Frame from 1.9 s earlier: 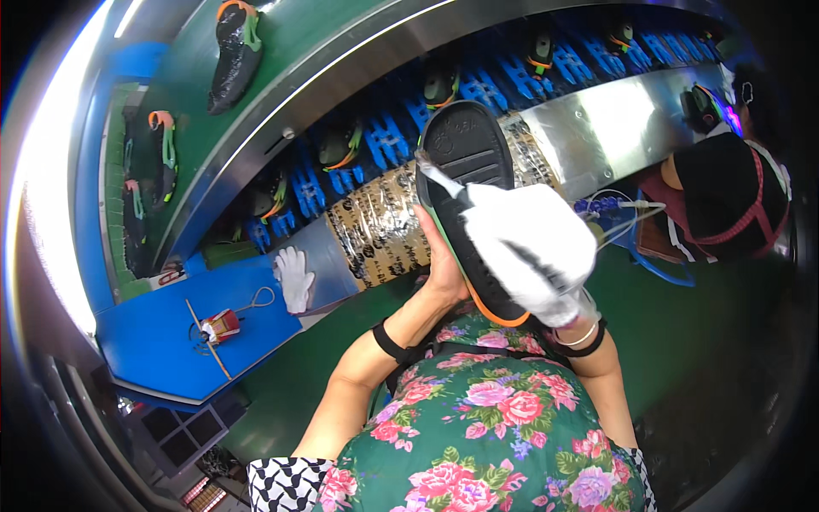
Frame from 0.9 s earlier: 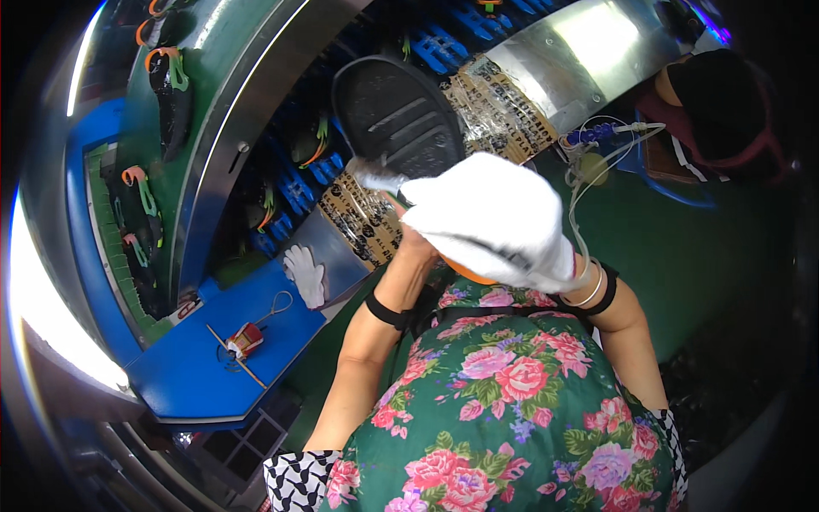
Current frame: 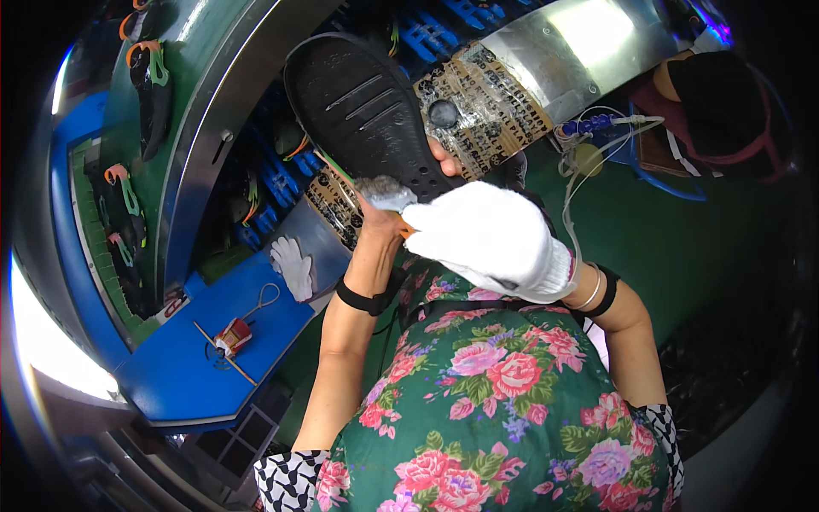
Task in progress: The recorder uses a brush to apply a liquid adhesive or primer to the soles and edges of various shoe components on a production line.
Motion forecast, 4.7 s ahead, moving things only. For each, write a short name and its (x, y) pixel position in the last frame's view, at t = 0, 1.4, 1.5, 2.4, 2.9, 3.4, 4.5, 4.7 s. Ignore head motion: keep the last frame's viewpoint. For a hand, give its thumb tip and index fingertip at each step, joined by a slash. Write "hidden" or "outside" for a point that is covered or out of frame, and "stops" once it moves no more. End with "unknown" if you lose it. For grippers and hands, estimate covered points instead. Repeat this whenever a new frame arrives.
glue brush with black handle and feed tube: (422, 209) (446, 196) (444, 199) (461, 198) (467, 203) (484, 188) (476, 188) (472, 232)
black shoe sole with orange and green trim: (377, 138) (343, 124) (343, 123) (348, 112) (361, 108) (365, 110) (421, 99) (439, 101)
left hand: (346, 167)/(429, 150) (286, 151)/(393, 100) (285, 150)/(394, 99) (310, 131)/(402, 93) (313, 124)/(407, 86) (318, 120)/(412, 86) (327, 84)/(450, 71) (341, 76)/(461, 76)
right hand: (437, 247)/(420, 230) (469, 221)/(463, 208) (470, 222)/(463, 211) (483, 231)/(472, 213) (488, 235)/(484, 223) (508, 218)/(503, 205) (498, 213)/(491, 199) (499, 238)/(491, 225)

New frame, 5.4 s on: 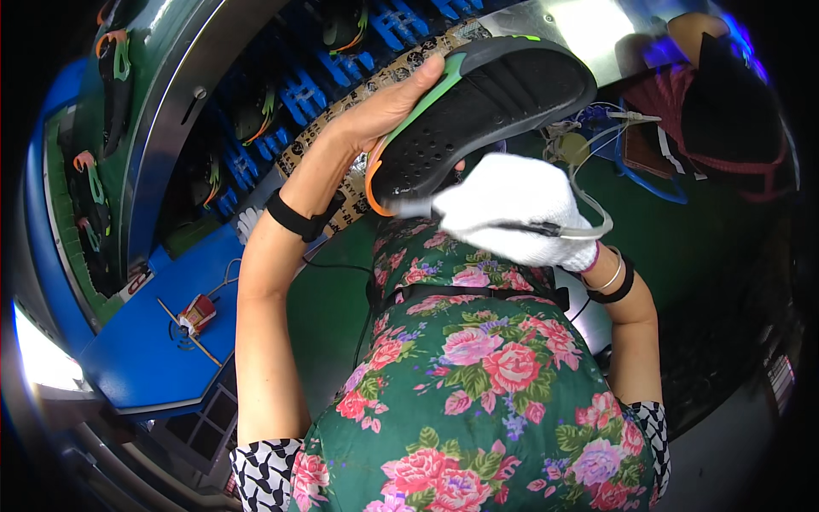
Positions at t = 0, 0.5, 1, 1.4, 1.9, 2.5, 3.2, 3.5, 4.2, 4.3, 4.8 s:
glue brush with black handle and feed tube: (439, 210) (473, 157) (479, 124) (482, 108) (422, 101) (422, 128) (428, 180) (431, 198) (435, 217) (453, 168) (448, 195)
black shoe sole with orange and green trim: (463, 118) (444, 102) (434, 114) (429, 91) (440, 96) (416, 73) (381, 58) (372, 60) (408, 58) (428, 57) (455, 68)
left hand: (432, 56)/(469, 94) (382, 46)/(463, 80) (398, 119)/(438, 118) (365, 113)/(443, 90) (405, 119)/(467, 116) (355, 99)/(468, 73) (329, 69)/(440, 34) (312, 74)/(423, 26) (313, 72)/(447, 44) (328, 59)/(453, 50) (374, 49)/(450, 59)
right hand: (467, 234)/(453, 225) (495, 167)/(488, 146) (490, 151)/(485, 125) (502, 145)/(502, 133) (457, 165)/(430, 116) (441, 182)/(425, 150) (457, 205)/(451, 189) (462, 224)/(456, 214) (464, 247)/(451, 234) (476, 207)/(466, 188) (468, 230)/(450, 218)

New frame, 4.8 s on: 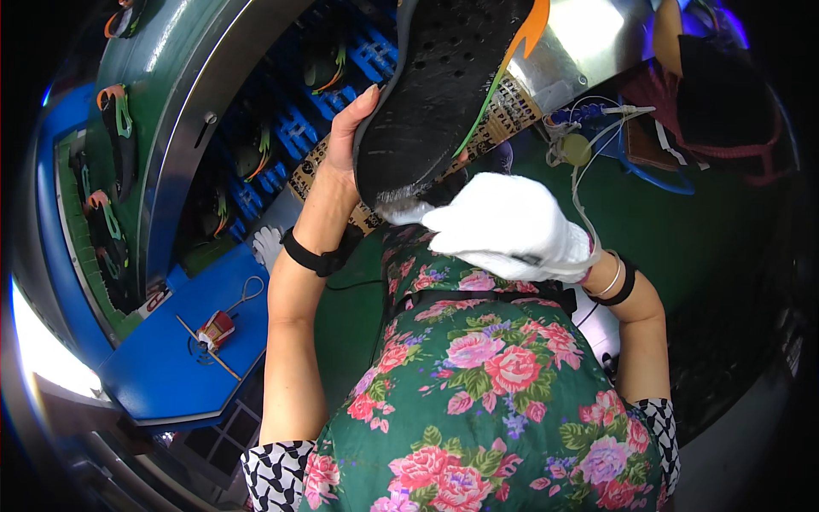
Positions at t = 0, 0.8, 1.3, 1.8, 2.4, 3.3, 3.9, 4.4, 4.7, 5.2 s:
glue brush with black handle and feed tube: (438, 218) (433, 198) (556, 143) (535, 144) (486, 137) (524, 121) (535, 105) (489, 131) (476, 134) (474, 146)
black shoe sole with orange and green trim: (438, 92) (411, 119) (307, 150) (251, 159) (138, 68) stops
black shoe sole with orange and green trim: hidden hidden hidden hidden hidden outside (327, 120) (414, 155) (418, 165) (417, 169)
left hand: (360, 80)/(437, 79) (363, 111)/(431, 105) (286, 160)/(323, 115) (260, 202)/(270, 124) (126, 95)/(195, 20) outside (335, 159)/(369, 106) (340, 134)/(427, 123) (352, 131)/(426, 124) (351, 140)/(423, 126)
right hand: (459, 249)/(440, 240) (452, 226)/(433, 215) (577, 155)/(576, 133) (552, 150)/(550, 134) (508, 142)/(500, 127) (542, 128)/(539, 118) (562, 113)/(555, 97) (521, 136)/(509, 110) (507, 140)/(493, 116) (505, 155)/(490, 123)

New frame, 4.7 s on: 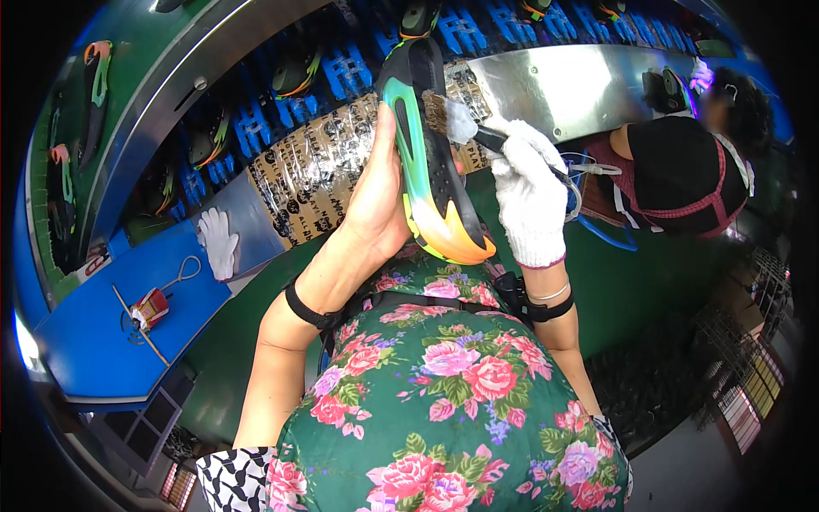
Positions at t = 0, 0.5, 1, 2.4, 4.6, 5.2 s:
glue brush with black handle and feed tube: (488, 137) (487, 146) (474, 149) (419, 145) (421, 180) (441, 186)
black shoe sole with orange and green trim: (429, 154) (433, 155) (424, 150) (414, 135) (359, 83) (363, 83)
left hand: (379, 107)/(441, 120) (385, 112)/(442, 120) (355, 120)/(448, 134) (340, 144)/(427, 120) (276, 105)/(408, 86) (288, 105)/(418, 98)
right hand: (515, 147)/(506, 125) (512, 158)/(503, 130) (498, 166)/(497, 141) (433, 211)/(408, 171) (436, 220)/(432, 204) (454, 219)/(457, 201)

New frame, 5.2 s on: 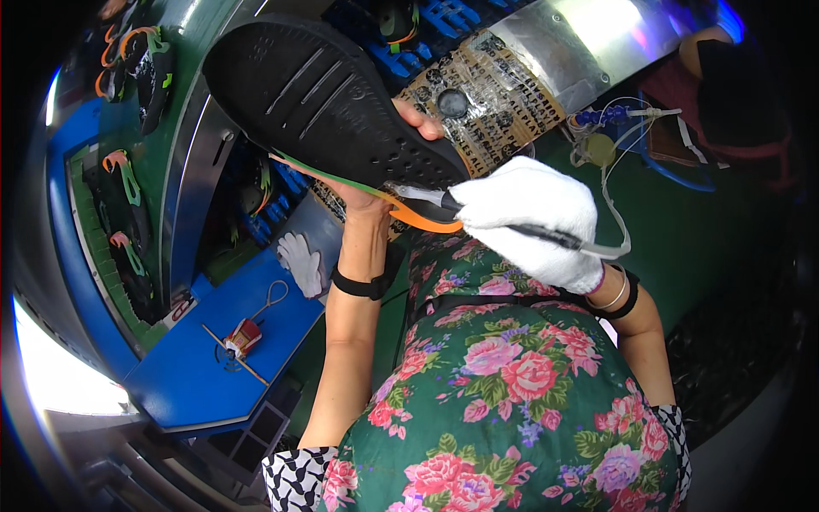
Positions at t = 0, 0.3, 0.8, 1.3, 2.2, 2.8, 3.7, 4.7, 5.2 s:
glue brush with black handle and feed tube: (452, 201) (458, 206) (460, 216) (464, 223) (469, 221) (467, 226) (469, 213) (509, 137) (493, 134)
black shoe sole with orange and green trim: (339, 123) (343, 121) (346, 116) (351, 110) (361, 103) (364, 102) (433, 113) (473, 135) (445, 127)
left hand: (280, 170)/(402, 113) (280, 161)/(407, 117) (288, 149)/(408, 113) (278, 154)/(410, 100) (279, 142)/(414, 91) (287, 137)/(419, 100) (313, 97)/(464, 72) (432, 106)/(489, 115) (369, 124)/(450, 101)
right hand: (476, 230)/(470, 215) (483, 234)/(476, 220) (487, 238)/(482, 226) (485, 256)/(472, 247) (491, 255)/(479, 244) (496, 242)/(491, 229) (489, 247)/(477, 239) (532, 151)/(527, 132) (520, 159)/(515, 145)

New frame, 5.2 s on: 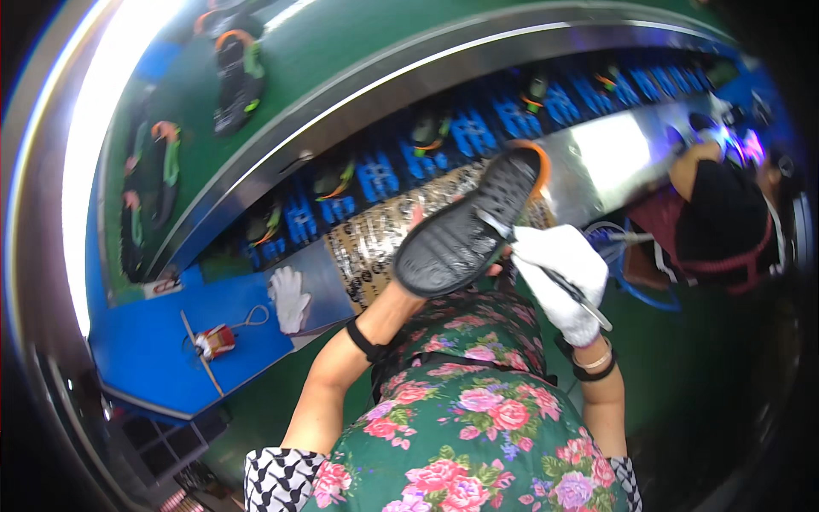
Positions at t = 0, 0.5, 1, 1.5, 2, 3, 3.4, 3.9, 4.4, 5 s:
glue brush with black handle and feed tube: (512, 236) (504, 201) (486, 211) (493, 229) (480, 257) (467, 297) (470, 305) (470, 319) (469, 288) (550, 190)
black shoe sole with orange and green trim: (473, 221) (469, 223) (466, 210) (453, 197) (448, 184) (451, 189) (478, 197) (516, 221) (505, 203) (486, 230)
left hand: (417, 200)/(484, 203) (424, 215)/(492, 212) (425, 223)/(492, 221) (426, 195)/(488, 183) (412, 185)/(501, 183) (395, 185)/(496, 189) (429, 179)/(499, 197) (463, 198)/(492, 213) (449, 180)/(487, 189) (453, 216)/(502, 235)
right hand: (526, 258)/(526, 247) (520, 257)/(515, 229) (490, 261)/(489, 235) (506, 266)/(508, 254) (484, 292)/(481, 282) (481, 319)/(480, 315) (478, 335)/(471, 321) (488, 343)/(472, 333) (479, 316)/(479, 306) (556, 218)/(556, 208)

